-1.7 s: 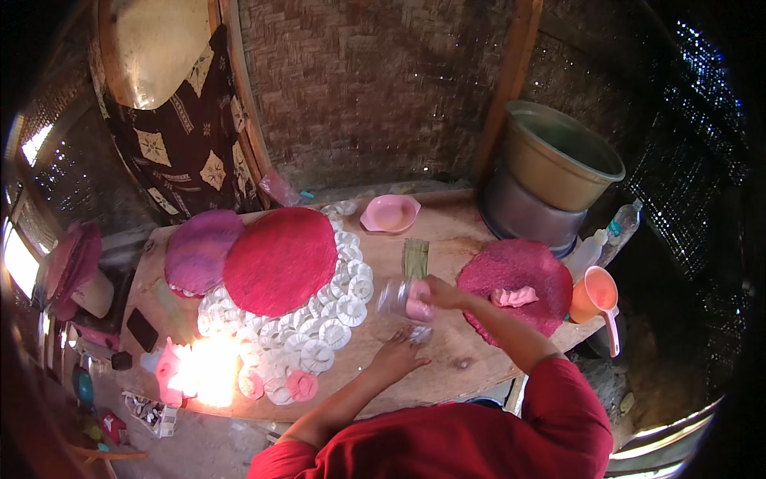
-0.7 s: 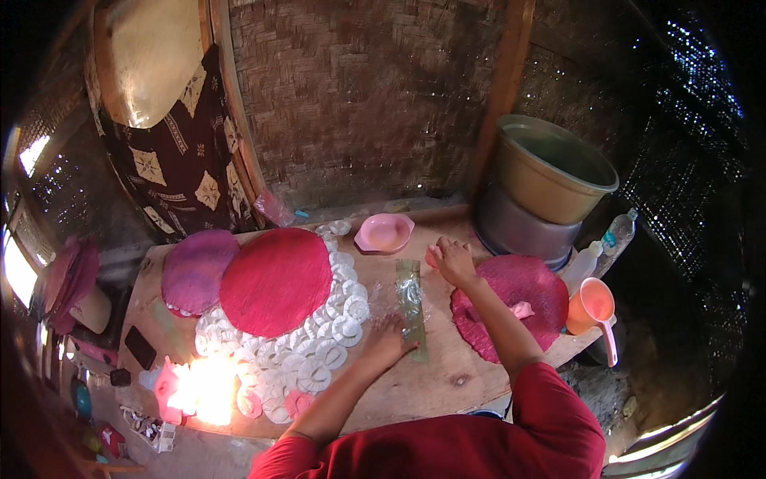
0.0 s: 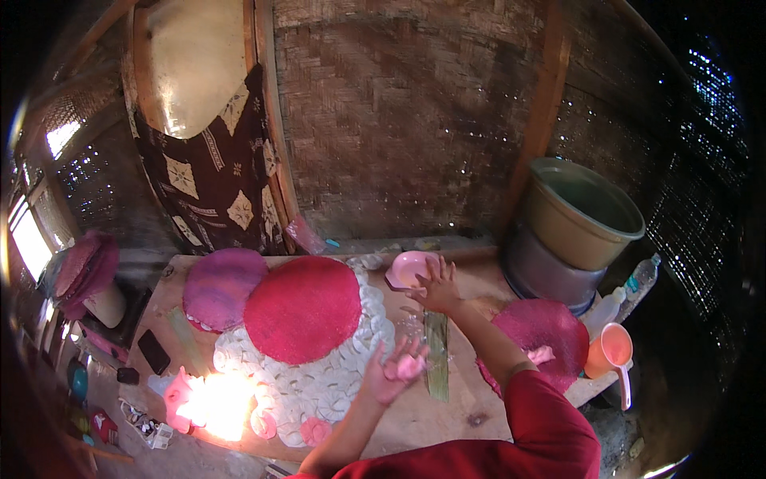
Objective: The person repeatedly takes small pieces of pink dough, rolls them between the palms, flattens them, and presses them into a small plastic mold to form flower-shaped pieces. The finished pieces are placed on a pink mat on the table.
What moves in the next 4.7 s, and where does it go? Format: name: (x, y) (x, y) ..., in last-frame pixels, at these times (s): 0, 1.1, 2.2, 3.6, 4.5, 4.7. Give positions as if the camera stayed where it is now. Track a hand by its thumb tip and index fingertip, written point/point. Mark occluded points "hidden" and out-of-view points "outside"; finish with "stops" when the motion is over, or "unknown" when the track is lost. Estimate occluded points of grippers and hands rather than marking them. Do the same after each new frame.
small pink dough piece: (408, 366) (431, 355) hidden hidden (394, 351) (406, 359)
clear plastic sheet: (421, 332) (421, 332) (421, 332) (421, 332) (409, 306) (395, 366)
left hand: (380, 341)/(404, 339) (381, 337)/(411, 319) (375, 349)/(384, 317) (389, 352)/(411, 348) (388, 318)/(417, 309) (395, 336)/(414, 327)
right hand: (408, 294)/(417, 273) (380, 375)/(359, 318) (356, 411)/(338, 371) (388, 378)/(373, 337) (420, 330)/(417, 320) (404, 363)/(410, 347)

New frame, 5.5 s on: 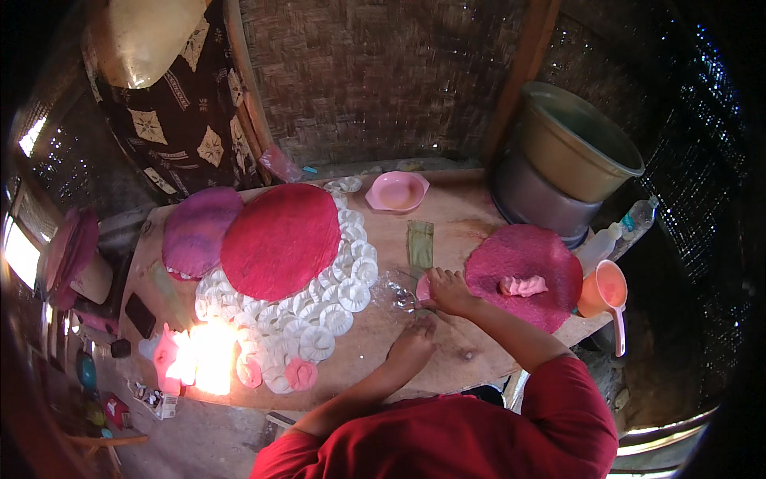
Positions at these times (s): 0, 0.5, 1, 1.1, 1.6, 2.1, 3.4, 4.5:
small pink dough piece: (425, 289) (425, 265) (424, 228) (444, 215) (424, 261) (492, 293) (559, 253) hidden
clear plastic sheet: (401, 293) (399, 278) (404, 244) (433, 195) (415, 277) (429, 355) (444, 354) (444, 354)
left hand: (436, 346)/(432, 323) (437, 345)/(429, 331) (432, 343)/(429, 324) (431, 344)/(429, 324) (435, 342)/(432, 321) (412, 333)/(411, 312) (505, 308)/(503, 277) (317, 281)/(328, 313)
right hand: (422, 308)/(432, 275) (419, 276)/(428, 246) (416, 226)/(423, 223) (423, 230)/(424, 232) (421, 255)/(433, 241) (506, 280)/(501, 290) (599, 257)/(572, 244) (388, 220)/(401, 195)

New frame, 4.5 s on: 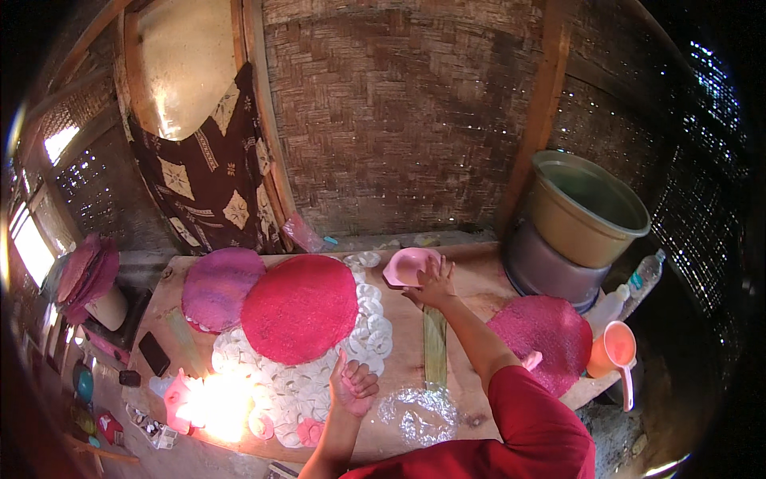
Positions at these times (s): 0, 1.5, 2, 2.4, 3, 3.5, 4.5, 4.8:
small pink dough piece: hidden (393, 404) (401, 412) hidden hidden hidden (367, 375) (406, 380)
clear plastic sheet: (419, 414) (419, 414) (419, 414) (419, 414) (419, 414) (419, 414) (421, 411) (419, 377)
left hand: (335, 351)/(343, 380) (377, 381)/(398, 333) (356, 376)/(398, 333) (344, 358)/(365, 306) (372, 382)/(403, 332) (392, 399)/(418, 390) (354, 338)/(384, 327) (395, 344)/(431, 338)
right hand: (404, 294)/(417, 269) (362, 414)/(354, 354) (370, 442)/(367, 350) outside/(367, 380) (379, 477)/(387, 383) outside/(346, 458) (427, 398)/(432, 383) (423, 366)/(419, 349)

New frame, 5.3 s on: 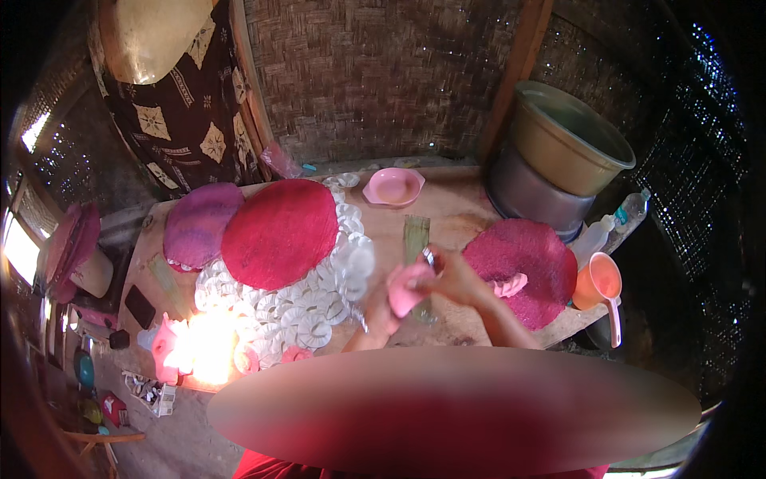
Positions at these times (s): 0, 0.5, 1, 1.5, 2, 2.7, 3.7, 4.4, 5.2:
small pink dough piece: (406, 287) (421, 280) (423, 261) (425, 236) (425, 263) (431, 232) (420, 286) hidden hidden
clear plastic sheet: (395, 291) (397, 278) (402, 278) (405, 241) (407, 274) (412, 244) (428, 279) (444, 303) (444, 303)
left hand: (396, 277)/(415, 276) (429, 329)/(422, 317) (432, 337)/(422, 327) (432, 330)/(423, 317) (426, 331)/(421, 327) (431, 333)/(423, 319) (396, 251)/(433, 256) (444, 252)/(474, 241) (593, 313)/(594, 325)
right hand: (413, 284)/(416, 269) (420, 296)/(428, 262) (416, 275)/(431, 241) (413, 237)/(426, 211) (418, 270)/(423, 242) (416, 229)/(425, 210) (434, 278)/(432, 261) (403, 375)/(401, 297) (562, 337)/(595, 297)

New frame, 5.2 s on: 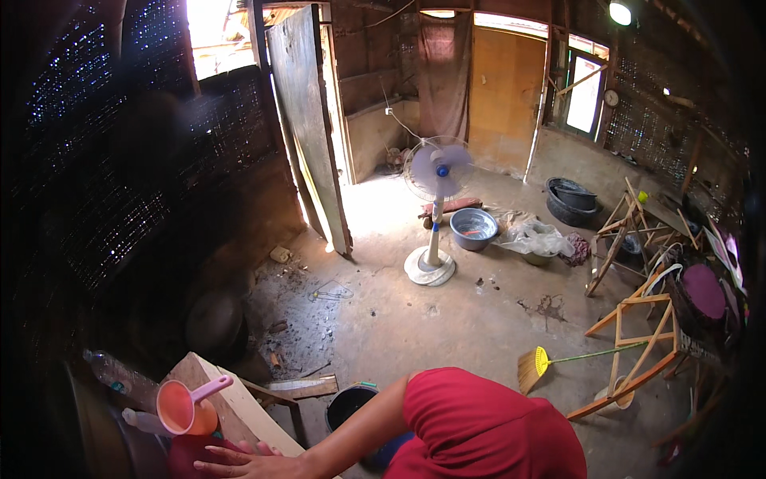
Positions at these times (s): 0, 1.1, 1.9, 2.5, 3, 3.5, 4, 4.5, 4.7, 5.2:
left hand: (217, 447)/(225, 423) (197, 440)/(209, 424) outside outside outside outside outside outside stops
right hand: outside outside outside outside outside (186, 470)/outside outside outside outside outside

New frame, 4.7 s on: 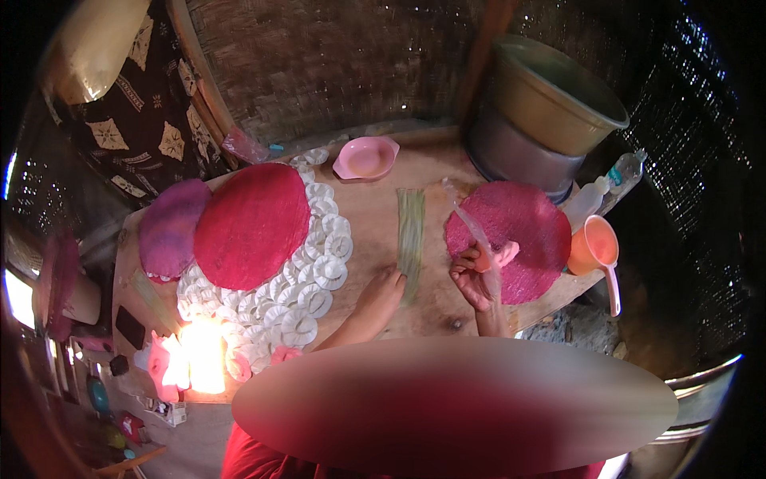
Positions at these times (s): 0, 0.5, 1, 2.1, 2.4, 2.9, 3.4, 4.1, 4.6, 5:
small pink dough piece: (482, 257) (524, 283) (484, 244) (404, 224) (401, 198) (414, 258) (412, 246) (409, 210) (427, 165) (400, 219)
clear plastic sheet: (473, 228) (520, 261) (511, 220) (379, 238) (393, 211) (395, 262) (391, 260) (403, 245) (418, 138) (403, 241)
green leaf strip: (409, 244) (410, 243) (401, 230) stops
left hand: (402, 289)/(403, 281) (403, 295)/(403, 278) (422, 320)/(410, 284) (435, 321)/(417, 289) (432, 319)/(417, 286) (431, 320)/(416, 289) stops
right hand: (485, 247)/(475, 241) (524, 272)/(518, 260) (485, 237)/(473, 230) (399, 233)/(407, 198) (393, 200)/(407, 178) (407, 255)/(406, 236) (404, 253)/(408, 224) (397, 210)/(406, 189) (412, 168)/(406, 171) (401, 210)/(410, 195)

